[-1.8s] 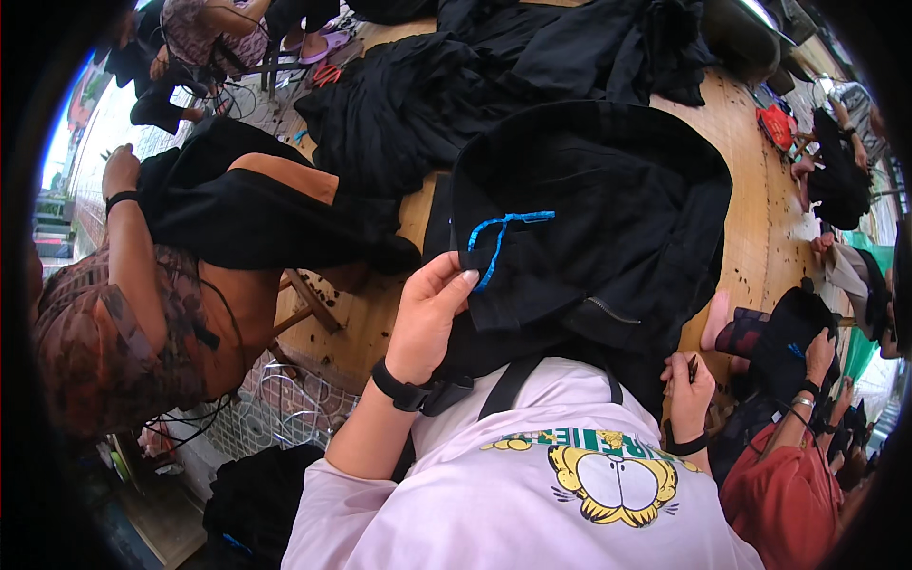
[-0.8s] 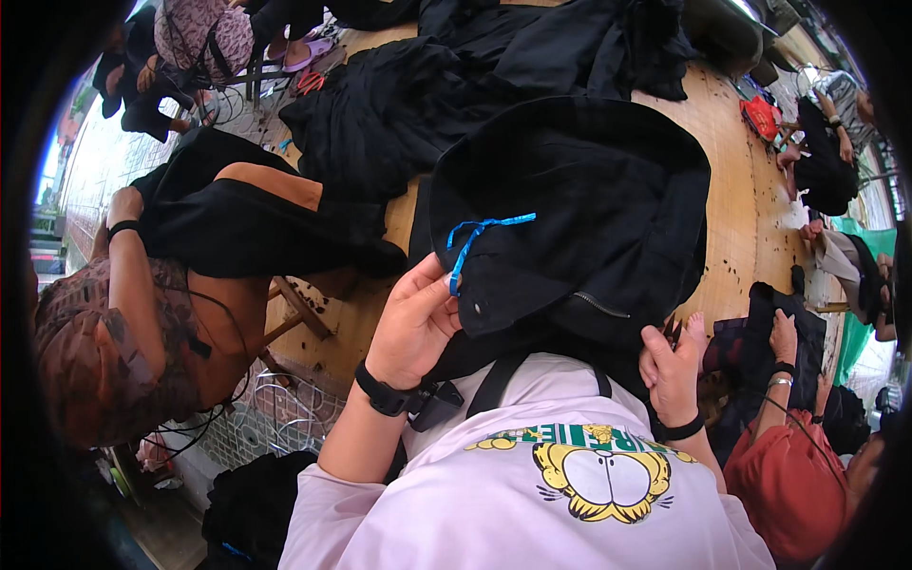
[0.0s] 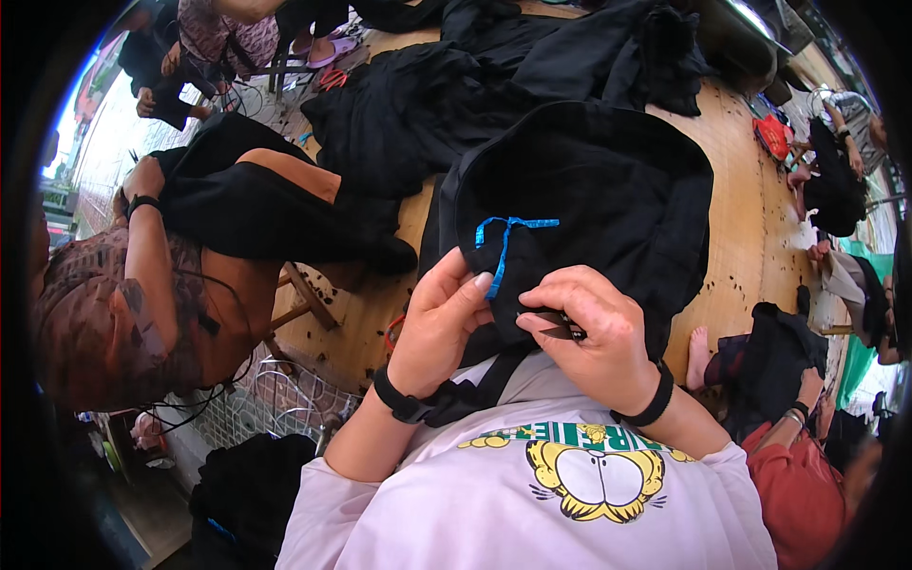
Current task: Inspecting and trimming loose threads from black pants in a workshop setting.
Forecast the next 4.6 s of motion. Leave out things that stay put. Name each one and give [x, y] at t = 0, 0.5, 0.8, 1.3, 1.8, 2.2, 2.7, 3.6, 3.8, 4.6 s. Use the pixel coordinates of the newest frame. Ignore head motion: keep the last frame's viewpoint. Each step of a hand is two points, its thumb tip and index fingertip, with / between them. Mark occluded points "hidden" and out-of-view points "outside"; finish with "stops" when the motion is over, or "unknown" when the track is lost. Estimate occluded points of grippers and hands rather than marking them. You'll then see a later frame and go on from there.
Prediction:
black pants with blue ribbon: [573, 235] [579, 235] [576, 236] [586, 237] [601, 232] [622, 222] [629, 219] [638, 221] [594, 216] [583, 243]
small black thread snips: [559, 326] [627, 327] [694, 361] [741, 314] [720, 314] [751, 315] [756, 305] hidden hidden hidden
left hand: [483, 276]/[503, 251] [486, 270]/[505, 246] [445, 286]/[455, 278] [493, 148]/[485, 127] [508, 128]/[529, 134] [492, 126]/[511, 123] [490, 127]/[508, 124] [592, 212]/[608, 176] [677, 315]/[697, 263] [614, 223]/[606, 235]
right hand: [532, 322]/[536, 301] [584, 344]/[588, 342] [664, 360]/[671, 377] [723, 295]/[710, 298] [705, 307]/[709, 316] [719, 300]/[731, 294] [734, 288]/[730, 286] [723, 292]/[723, 282] [742, 263]/[743, 223] [685, 222]/[677, 207]

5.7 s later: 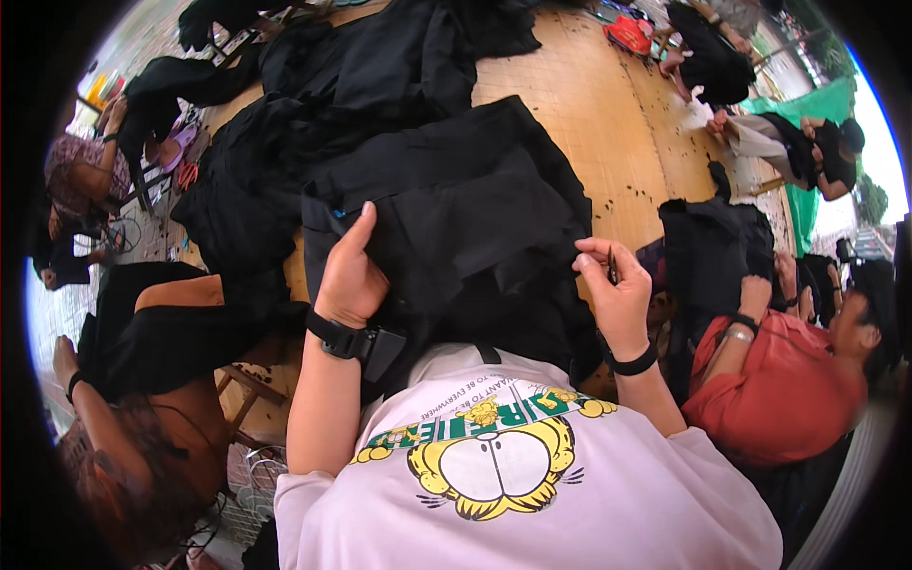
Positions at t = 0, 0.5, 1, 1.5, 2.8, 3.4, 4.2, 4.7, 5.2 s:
black pants with blue ribbon: [456, 242] [464, 232] [456, 236] [434, 252] [432, 248] [447, 237] [453, 234] [454, 230] [467, 235]
small black thread snips: [611, 266] [537, 305] [559, 334] [573, 285] [586, 304] [561, 320] [533, 299] [532, 297] [608, 269]
left hand: [370, 203]/[406, 198] [361, 206]/[392, 200] [358, 203]/[389, 198] [297, 219]/[319, 209] [351, 342]/[354, 325] [473, 306]/[487, 291] [480, 270]/[483, 272] [485, 268]/[487, 274] [434, 248]/[442, 245]
right hand: [583, 260]/[582, 242] [508, 301]/[505, 285] [527, 325]/[532, 322] [536, 273]/[541, 274] [554, 298]/[560, 283] [527, 321]/[529, 299] [516, 306]/[521, 274] [514, 297]/[515, 271] [590, 272]/[607, 245]

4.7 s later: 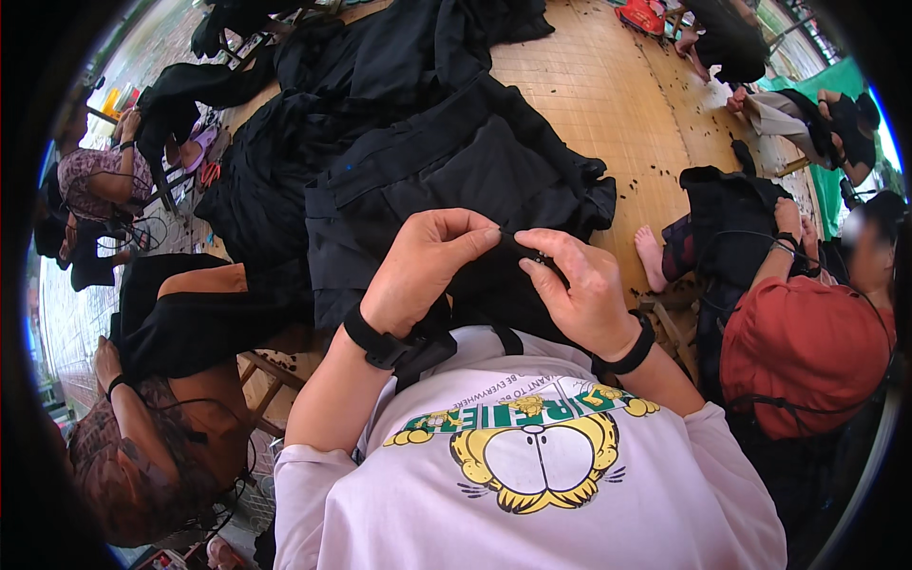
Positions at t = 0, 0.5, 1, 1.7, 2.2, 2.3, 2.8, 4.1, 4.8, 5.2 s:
black pants with blue ribbon: [462, 197] [477, 202] [491, 192] [446, 223] [420, 222] [412, 216] [377, 209] [375, 235] [393, 231] [393, 230]
small black thread snips: [544, 262] [625, 235] [626, 223] [601, 240] [558, 262] [540, 274] [391, 269] [365, 299] [441, 284] [398, 295]
left hand: [495, 234]/[498, 241] [444, 216]/[452, 214] [404, 187]/[411, 186] [310, 272]/[319, 271] [360, 318]/[355, 302] [358, 301]/[352, 283] [322, 275]/[326, 267] [330, 303]/[338, 295] [340, 304]/[349, 300] [342, 302]/[350, 298]
right hand: [526, 264]/[525, 235] [607, 238]/[623, 210] [615, 233]/[625, 208] [588, 253]/[596, 223] [541, 277]/[542, 244] [522, 289]/[520, 255] [383, 289]/[364, 250] [358, 311]/[342, 293] [426, 300]/[412, 271] [392, 314]/[373, 287]

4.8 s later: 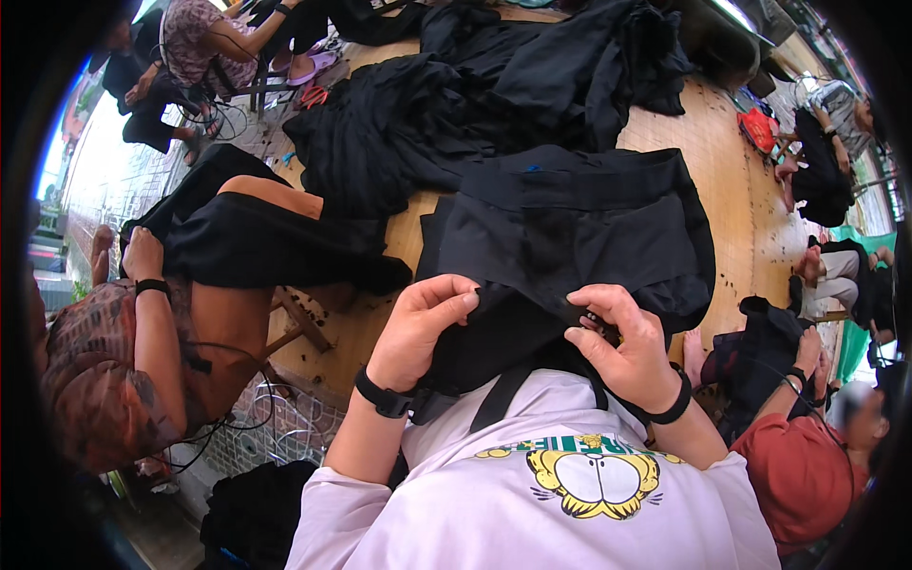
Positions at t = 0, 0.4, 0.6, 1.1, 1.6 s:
black pants with blue ribbon: [567, 254] [571, 253] [569, 254] [566, 253] [582, 240]
small black thread snips: [598, 323] [550, 317] [537, 312] [529, 309] [605, 307]
right hand: [574, 332]/[577, 301] [531, 331]/[530, 298] [520, 327]/[518, 294] [517, 323]/[513, 295] [582, 317]/[589, 276]

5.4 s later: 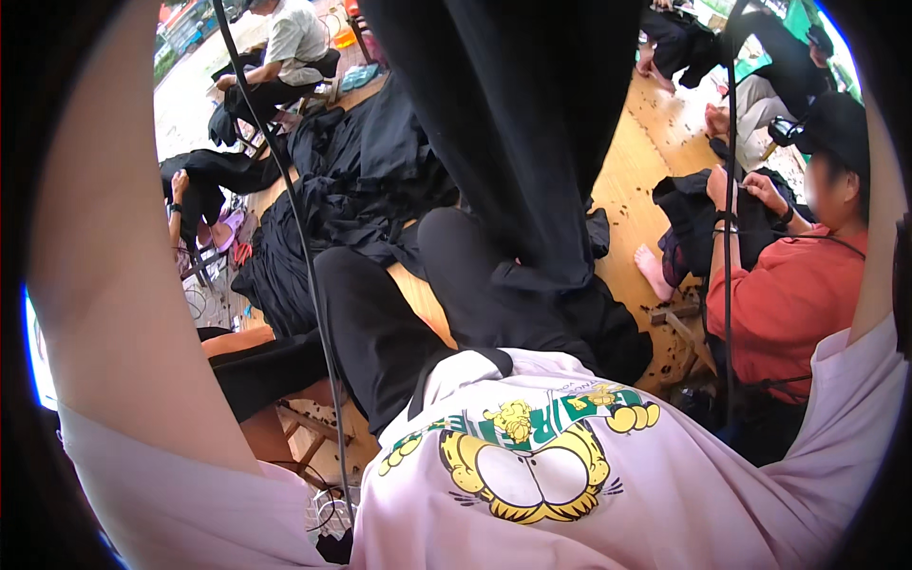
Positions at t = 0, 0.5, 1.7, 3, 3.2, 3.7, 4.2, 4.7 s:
black pants with blue ribbon: hidden [398, 199] [489, 260] [484, 264] [482, 264] [484, 253] [477, 249] [477, 246]
small black thread snips: hidden hidden [598, 228] [607, 196] [593, 188] [583, 197] [576, 196] [582, 200]

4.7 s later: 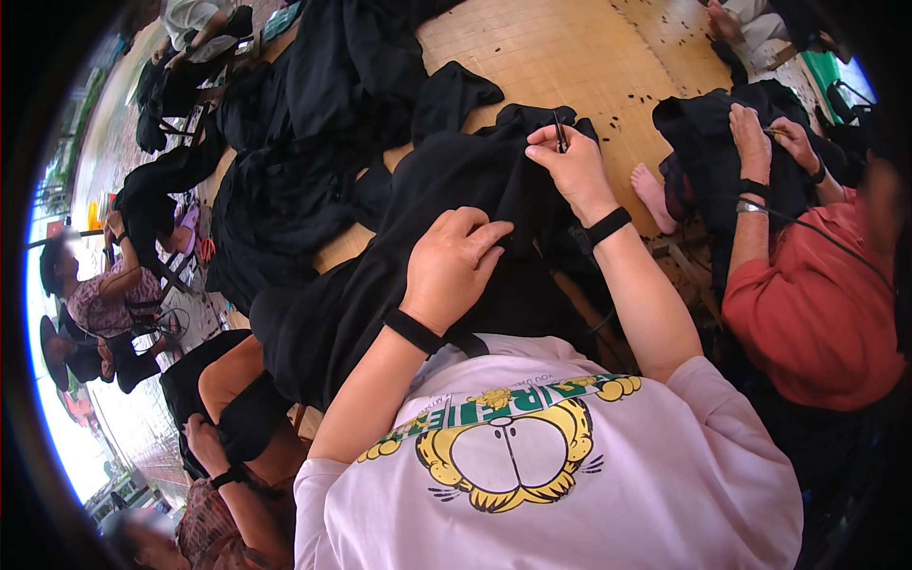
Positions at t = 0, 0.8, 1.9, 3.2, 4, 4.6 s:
black pants with blue ribbon: [420, 228] [454, 241] [451, 244] [496, 224] [463, 247] [472, 245]
small black thread snips: [560, 135] [591, 153] [576, 226] hidden [578, 242] [610, 242]
left hand: [495, 252]/[506, 231] [255, 254]/[258, 241] [375, 233]/[383, 219] [489, 212]/[480, 195] [420, 228]/[421, 169] [397, 240]/[389, 168]
right hand: [529, 148]/[533, 143] [559, 163]/[564, 161] [562, 224]/[555, 200] [481, 319]/[462, 307] [553, 245]/[558, 219] [575, 262]/[573, 253]

